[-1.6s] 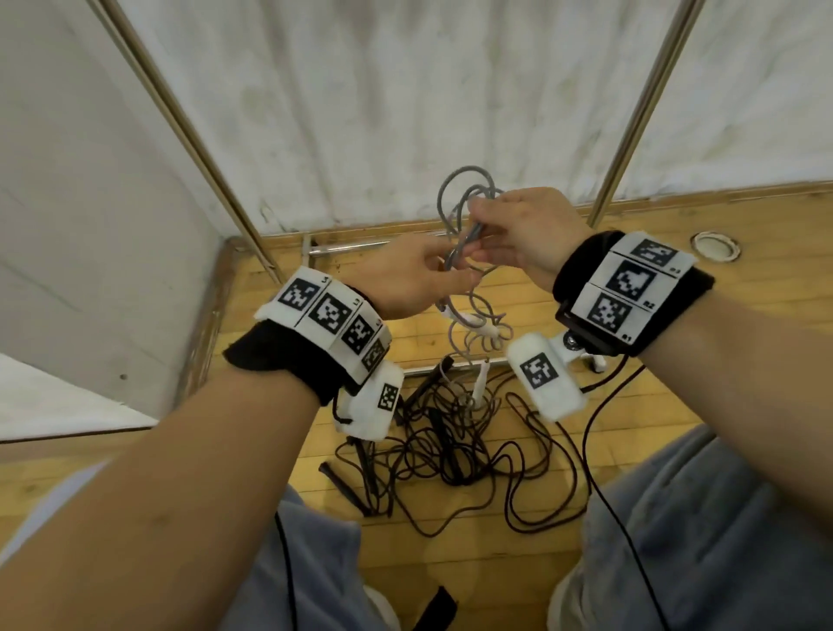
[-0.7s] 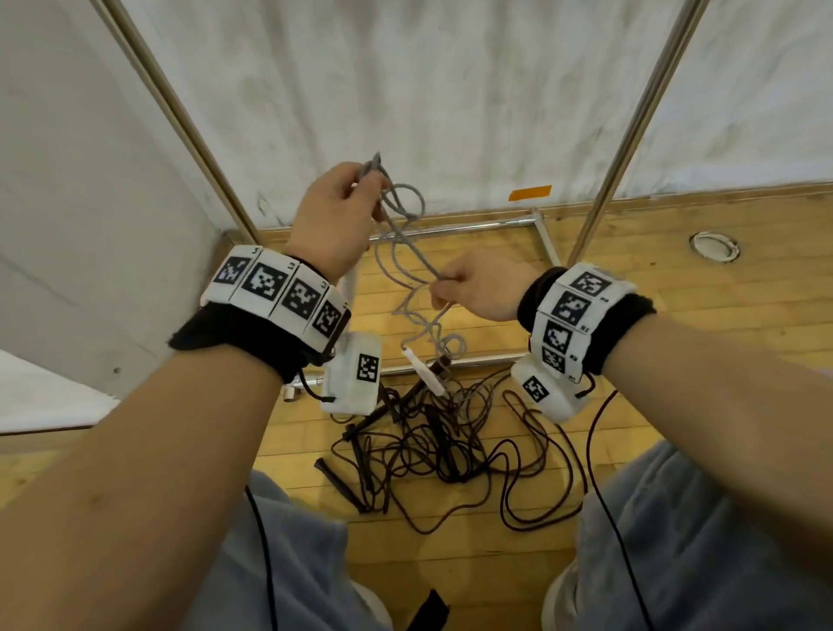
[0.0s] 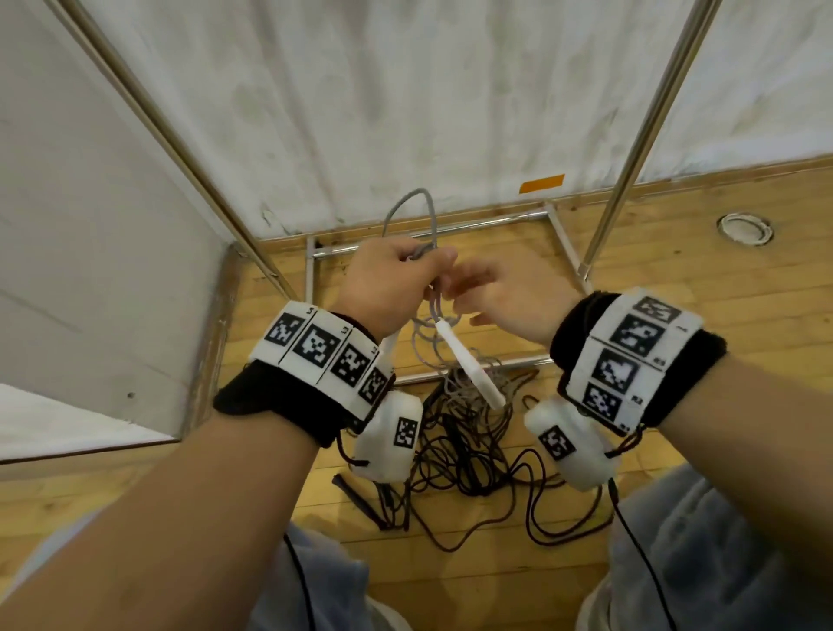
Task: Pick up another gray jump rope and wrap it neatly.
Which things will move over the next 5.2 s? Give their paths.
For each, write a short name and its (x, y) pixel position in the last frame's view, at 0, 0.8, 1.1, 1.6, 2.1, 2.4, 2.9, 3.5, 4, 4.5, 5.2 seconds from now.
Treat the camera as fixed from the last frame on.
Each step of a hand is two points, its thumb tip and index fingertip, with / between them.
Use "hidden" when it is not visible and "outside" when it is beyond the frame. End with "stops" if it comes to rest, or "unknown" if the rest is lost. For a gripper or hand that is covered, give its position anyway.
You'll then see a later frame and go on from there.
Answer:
gray jump rope with white handles: (433, 306) (456, 293) (452, 296) (424, 252) (439, 242) (446, 248) (468, 226) (440, 188) (448, 176) (452, 238) (434, 171)
left hand: (450, 248)/(449, 277) (438, 279)/(448, 278) (422, 277)/(443, 280) (416, 278)/(401, 268) (433, 245)/(430, 260) (449, 272)/(436, 264) (447, 259)/(450, 256) (426, 230)/(427, 247) (444, 215)/(444, 228) (432, 274)/(432, 264) (437, 201)/(440, 212)
right hand: (453, 297)/(440, 293) (461, 227)/(492, 266) (435, 229)/(438, 256) (445, 211)/(453, 262) (460, 196)/(462, 243) (469, 191)/(498, 240) (522, 151)/(546, 202) (518, 152)/(526, 212) (496, 196)/(479, 219) (500, 184)/(496, 216) (475, 224)/(480, 242)

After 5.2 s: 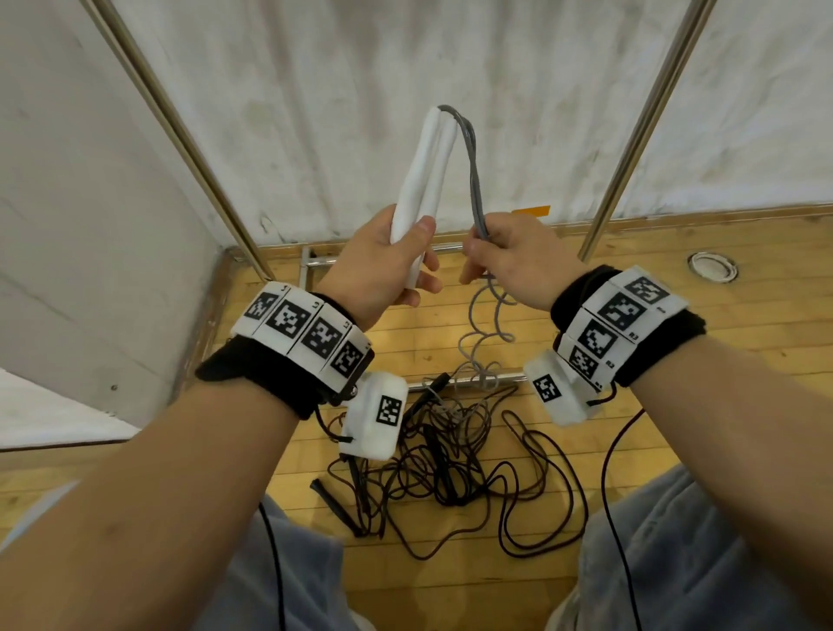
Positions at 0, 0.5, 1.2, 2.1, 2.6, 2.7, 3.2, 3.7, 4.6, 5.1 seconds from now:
gray jump rope with white handles: (429, 189) (410, 180) (247, 169) (345, 167) (363, 166) (358, 167) (312, 185) (422, 264) (475, 241) (408, 196)
left hand: (431, 215)/(433, 225) (424, 197)/(426, 204) (279, 176)/(289, 180) (371, 185)/(370, 192) (382, 175)/(391, 186) (378, 178)/(386, 189) (321, 206)/(314, 210) (431, 297)/(393, 306) (433, 297)/(463, 281) (399, 263)/(397, 239)
right hand: (464, 239)/(467, 254) (441, 264)/(442, 285) (452, 280)/(456, 310) (397, 290)/(410, 235) (379, 307)/(387, 326) (380, 311)/(390, 332) (423, 277)/(460, 309) (462, 229)/(476, 256) (488, 234)/(505, 251) (431, 259)/(453, 306)

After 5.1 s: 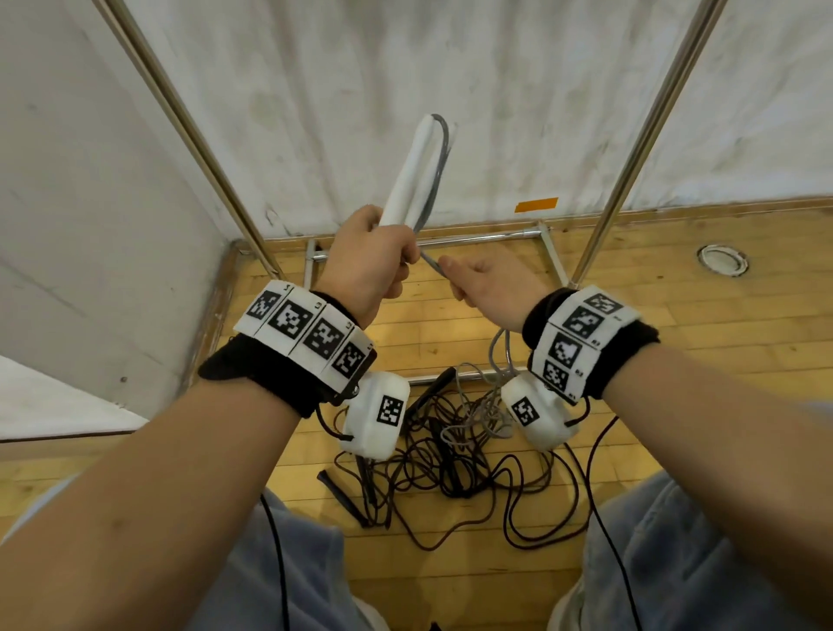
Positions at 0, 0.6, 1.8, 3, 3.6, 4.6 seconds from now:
gray jump rope with white handles: (416, 189) (408, 211) (454, 256) (473, 307) (468, 217) (432, 264)
left hand: (408, 256)/(405, 232) (407, 227)/(398, 256) (441, 298)/(435, 294) (429, 322)/(435, 300) (440, 264)/(429, 237) (404, 286)/(394, 270)
right hand: (439, 253)/(461, 300) (408, 288)/(439, 324) (454, 253)/(462, 292) (476, 249)/(492, 275) (440, 258)/(467, 307) (419, 295)/(458, 317)

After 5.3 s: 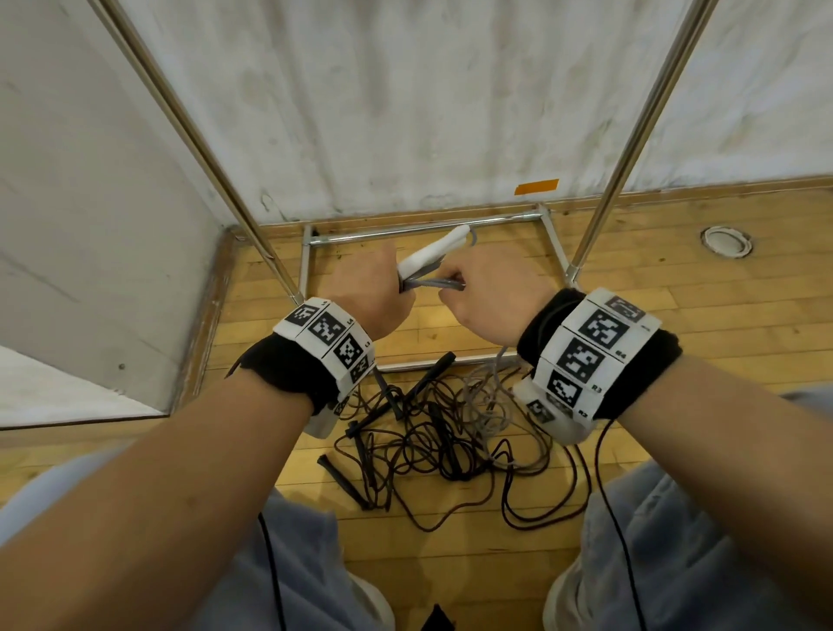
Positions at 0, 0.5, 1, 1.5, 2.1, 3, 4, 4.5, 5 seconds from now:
gray jump rope with white handles: (427, 260) (423, 277) (460, 298) (498, 274) (494, 160) (406, 134) (451, 272) (467, 259) (469, 176)
left hand: (406, 278)/(391, 269) (393, 291)/(389, 278) (441, 308)/(425, 300) (463, 298)/(458, 291) (484, 198)/(457, 183) (394, 169)/(377, 149) (437, 286)/(431, 275) (439, 276)/(445, 264) (456, 230)/(428, 208)
right hand: (440, 282)/(451, 299) (435, 289)/(460, 319) (460, 233)/(492, 262) (488, 224)/(525, 266) (474, 194)/(472, 267) (422, 204)/(437, 249) (444, 229)/(473, 258) (454, 206)/(515, 229) (449, 224)/(458, 248)

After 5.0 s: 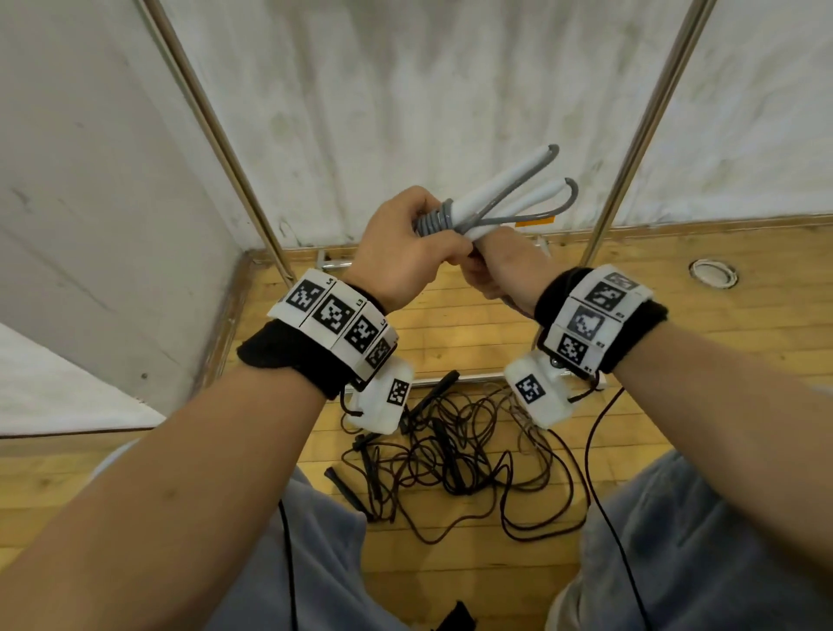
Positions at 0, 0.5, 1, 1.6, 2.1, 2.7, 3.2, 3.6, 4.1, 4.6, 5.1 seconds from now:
gray jump rope with white handles: (479, 204) (461, 159) (433, 222) (427, 236) (446, 279) (476, 302) (489, 239) (461, 219) (442, 196) (430, 201) (429, 230)
left hand: (468, 246)/(446, 229) (450, 193)/(433, 185) (433, 240)/(409, 225) (428, 257)/(403, 241) (449, 295)/(436, 280) (456, 315)/(451, 307) (477, 269)/(461, 257) (463, 229)/(444, 224) (445, 211)/(426, 205) (432, 219)/(415, 218) (428, 249)/(426, 237)
right hand: (460, 244)/(468, 264) (459, 209)/(454, 239) (437, 246)/(461, 280) (451, 264)/(471, 277) (451, 270)/(464, 291) (455, 273)/(488, 270) (492, 227)/(477, 239) (460, 241)/(458, 270) (444, 243)/(441, 263) (445, 248)/(470, 277) (477, 246)/(492, 269)

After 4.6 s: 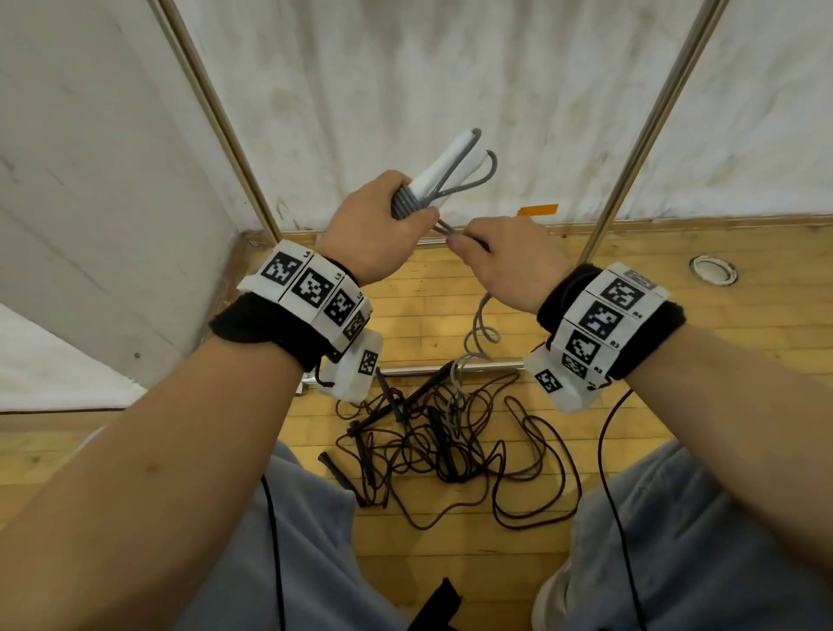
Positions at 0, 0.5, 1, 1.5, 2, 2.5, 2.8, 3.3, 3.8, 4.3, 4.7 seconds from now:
gray jump rope with white handles: (435, 182) (433, 213) (444, 237) (463, 284) (466, 289) (500, 250) (467, 193) (452, 182) (449, 193) (446, 230) (449, 265)
left hand: (437, 202)/(418, 200) (431, 233)/(429, 220) (445, 255)/(435, 242) (487, 308)/(463, 293) (456, 301)/(443, 292) (499, 274)/(485, 261) (472, 206)/(441, 207) (456, 185)/(444, 196) (456, 209)/(441, 193) (450, 246)/(434, 222) (454, 288)/(440, 276)
right hand: (448, 232)/(473, 263) (481, 232)/(495, 255) (456, 260)/(480, 277) (454, 265)/(480, 286) (470, 263)/(497, 285) (491, 215)/(512, 242) (463, 213)/(469, 251) (462, 206)/(454, 255) (472, 222)/(476, 253) (477, 262)/(489, 281) (456, 265)/(467, 277)

